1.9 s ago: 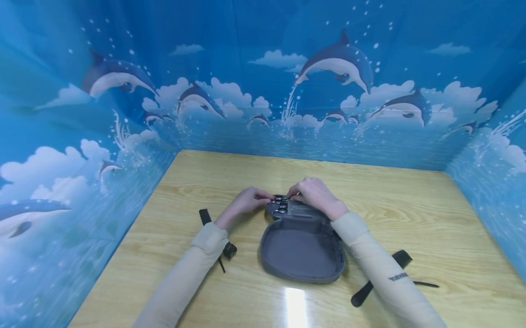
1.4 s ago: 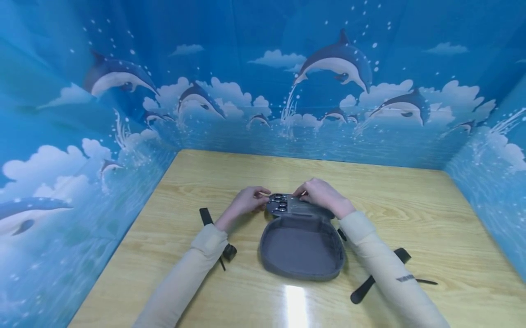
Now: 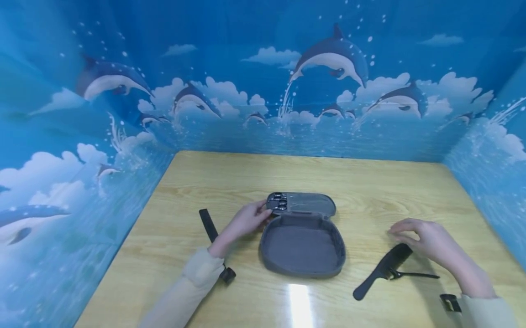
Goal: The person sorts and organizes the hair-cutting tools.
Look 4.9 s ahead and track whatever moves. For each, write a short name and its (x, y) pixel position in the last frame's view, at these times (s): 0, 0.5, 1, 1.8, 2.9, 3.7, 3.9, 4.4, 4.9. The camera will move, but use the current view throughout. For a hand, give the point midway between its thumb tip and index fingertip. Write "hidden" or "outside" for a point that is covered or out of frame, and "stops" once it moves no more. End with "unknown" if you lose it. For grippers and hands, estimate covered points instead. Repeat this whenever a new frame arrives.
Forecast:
black wide-handled comb: (383, 270) (381, 270) (376, 269) (373, 255) (309, 242) (298, 241) stops
left hand: (269, 205) (269, 208) (269, 209) (265, 199) (297, 243) (288, 239) (292, 241) stops
right hand: (392, 236) (393, 258) (393, 253) (393, 236) (326, 224) (339, 228) (336, 230) stops

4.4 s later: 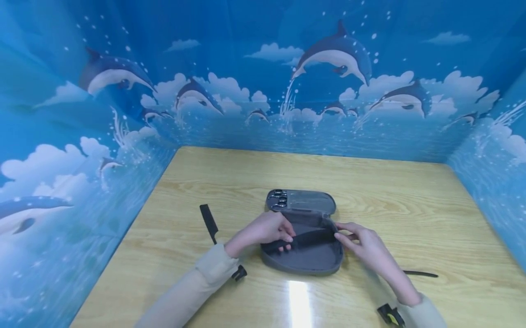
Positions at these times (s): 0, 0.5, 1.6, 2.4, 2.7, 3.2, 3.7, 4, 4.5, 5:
black hair clip: (413, 272) (413, 272) (413, 272) (413, 272) (413, 272) (410, 271) (407, 270) (401, 264) (364, 237) (312, 246)
left hand: (293, 240) (292, 241) (292, 237) (281, 211) (273, 211) (272, 218) (272, 219) (272, 219) (280, 214) (309, 241)
right hand: (336, 230) (335, 230) (341, 228) (374, 249) (395, 265) (405, 277) (405, 277) (399, 270) (362, 239) (318, 247)

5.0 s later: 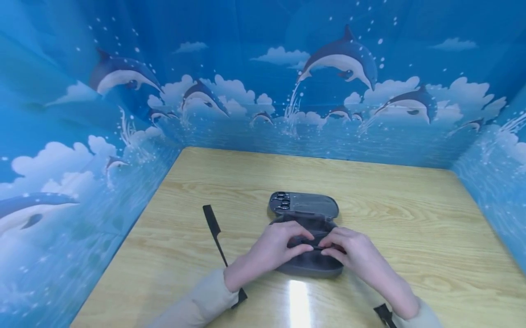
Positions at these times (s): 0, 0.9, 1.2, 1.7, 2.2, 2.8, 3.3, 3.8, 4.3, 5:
black hair clip: (316, 248) (307, 237) (301, 227) (300, 233) stops
left hand: (312, 243) (298, 238) (291, 229) (289, 238) (288, 238) (281, 218) (220, 217) (213, 235) (213, 235) (217, 235)
right hand: (321, 250) (320, 237) (335, 231) stops

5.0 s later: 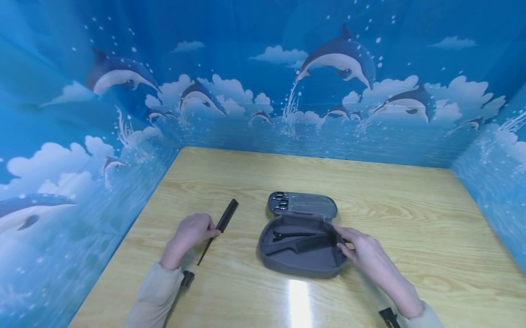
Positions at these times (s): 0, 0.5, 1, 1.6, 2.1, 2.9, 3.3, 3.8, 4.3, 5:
black rat-tail comb: (219, 231) (217, 226) (240, 216) (286, 226) (295, 241) (297, 243) (300, 243) (301, 244) (301, 249) (299, 244)
left hand: (215, 235) (218, 224) (241, 212) (280, 231) (293, 240) (275, 235) (283, 240) (291, 241) (290, 248) (280, 209)
right hand: (336, 234) (336, 234) (336, 233) (331, 221) (331, 226) (342, 225) (339, 233) (339, 234) (338, 235) (345, 217)

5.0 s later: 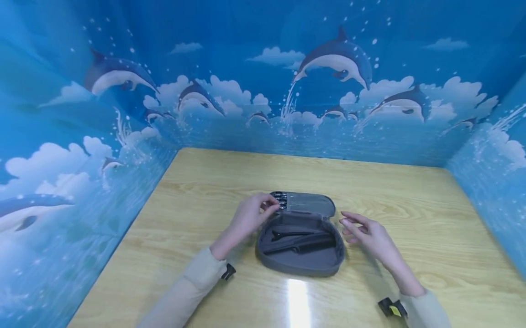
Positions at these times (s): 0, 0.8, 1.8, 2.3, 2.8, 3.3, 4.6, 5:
gray zippered tool case: (301, 233) (300, 233) (301, 218) (303, 218) (302, 220) stops
left hand: (278, 208) (274, 203) (275, 194) (275, 193) (275, 194) (270, 197) (270, 208) (268, 209)
right hand: (343, 217) (330, 201) (334, 183) (328, 181) (330, 183) (329, 196) (330, 234) (326, 239)

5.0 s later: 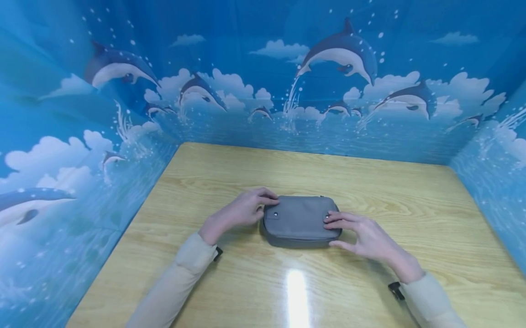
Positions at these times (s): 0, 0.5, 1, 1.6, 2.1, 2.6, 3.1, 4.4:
left hand: (269, 206) (295, 210) (311, 223) unknown
right hand: (327, 236) (331, 197) (323, 196) (324, 197) (329, 199) (337, 204) (342, 208) (348, 219)

